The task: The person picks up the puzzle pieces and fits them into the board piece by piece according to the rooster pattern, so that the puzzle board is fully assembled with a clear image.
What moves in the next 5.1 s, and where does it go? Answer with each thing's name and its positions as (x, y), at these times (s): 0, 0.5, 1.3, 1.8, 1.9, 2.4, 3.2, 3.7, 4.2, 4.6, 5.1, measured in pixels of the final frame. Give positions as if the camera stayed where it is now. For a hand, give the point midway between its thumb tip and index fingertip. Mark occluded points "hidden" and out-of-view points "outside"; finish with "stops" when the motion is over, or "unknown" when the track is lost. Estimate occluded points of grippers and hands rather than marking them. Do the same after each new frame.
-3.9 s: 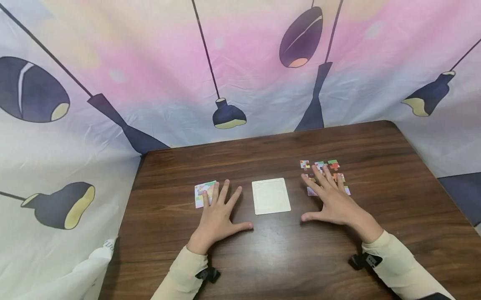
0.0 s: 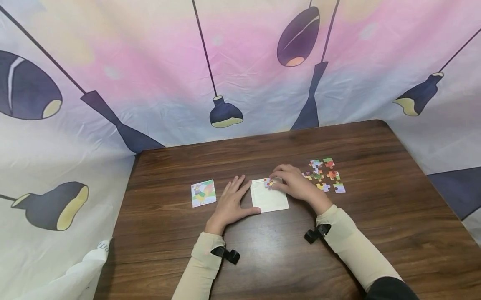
pink corner puzzle piece with rooster head: (268, 183) (263, 186) (256, 186) stops
lilac and yellow corner puzzle piece: (308, 188) (308, 188) (308, 188) (308, 188) (308, 188) (308, 188) (307, 190) (300, 191) (279, 198) (267, 201) (260, 203)
right hand: (264, 183) (258, 187) (252, 186) (276, 188) (283, 189) (307, 189) (307, 192) (299, 194) (277, 199) (265, 202) (258, 203)

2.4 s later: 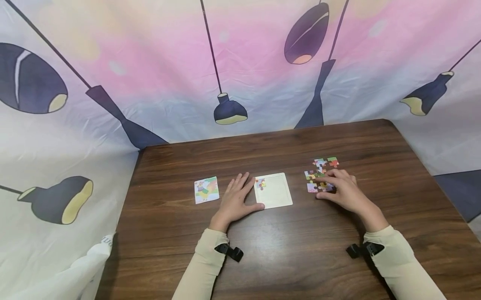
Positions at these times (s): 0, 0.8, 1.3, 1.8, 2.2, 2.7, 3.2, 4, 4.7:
lilac and yellow corner puzzle piece: (312, 187) (311, 189) (303, 190) (282, 196) (270, 199) (263, 202) stops
right hand: (310, 188) (311, 191) (302, 193) (280, 198) (268, 201) (261, 201) (260, 201) (256, 206) (262, 208)

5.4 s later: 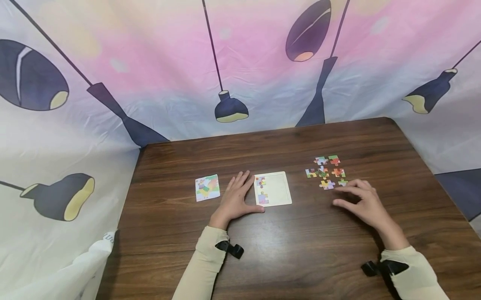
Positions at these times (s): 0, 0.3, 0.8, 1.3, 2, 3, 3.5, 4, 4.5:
lavender and green corner puzzle piece: (343, 182) (343, 182) (344, 187) (342, 189) (303, 188) (283, 197) stops
right hand: (330, 198) (347, 190) (343, 188) (342, 190) (302, 190) (279, 195) (279, 198) (301, 189) (337, 164)

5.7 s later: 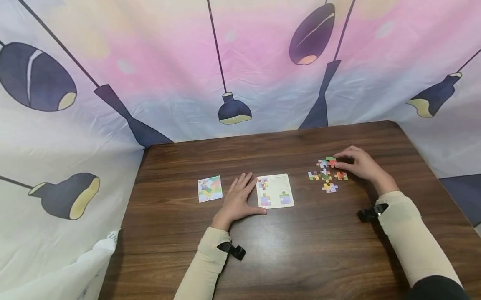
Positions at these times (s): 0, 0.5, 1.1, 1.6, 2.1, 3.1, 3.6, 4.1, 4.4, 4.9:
green and red corner puzzle piece: (331, 162) (299, 169) (279, 181) stops
light blue edge puzzle piece: (322, 163) (322, 163) (322, 163) (322, 163) (322, 163) (323, 163) (325, 162) (321, 161) (311, 166) (281, 177)
right hand: (330, 161) (298, 170) (275, 182) (273, 185) (284, 178) (322, 164) (321, 161) (318, 160) (309, 166) (275, 178)

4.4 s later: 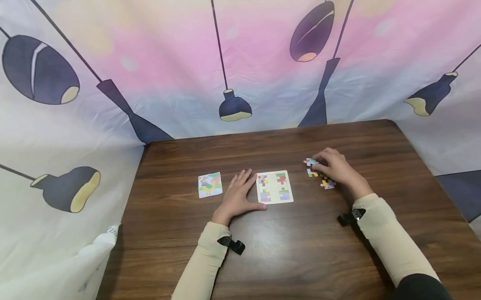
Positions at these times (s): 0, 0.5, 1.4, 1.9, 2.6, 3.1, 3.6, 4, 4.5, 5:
light blue edge puzzle piece: (310, 163) (280, 173) (274, 178) stops
right hand: (308, 163) (274, 174) (265, 179) (265, 184) (268, 184) (269, 185) (299, 170) (314, 170) (310, 173) (309, 176)

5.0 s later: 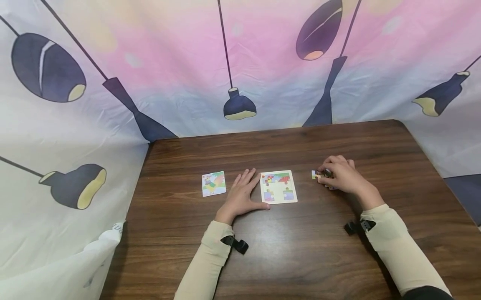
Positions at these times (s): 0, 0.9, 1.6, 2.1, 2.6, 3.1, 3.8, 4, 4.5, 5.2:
blue, green and yellow edge puzzle piece: (317, 174) (280, 186) (269, 188) stops
orange edge puzzle piece: (345, 173) (345, 173) (345, 173) (345, 173) (345, 173) (345, 173) (345, 173) (345, 173) (345, 175) (307, 179)
right hand: (313, 176) (277, 187) (263, 189) (260, 193) (262, 195) (274, 184) (339, 175) (345, 175) (343, 176) (306, 181)

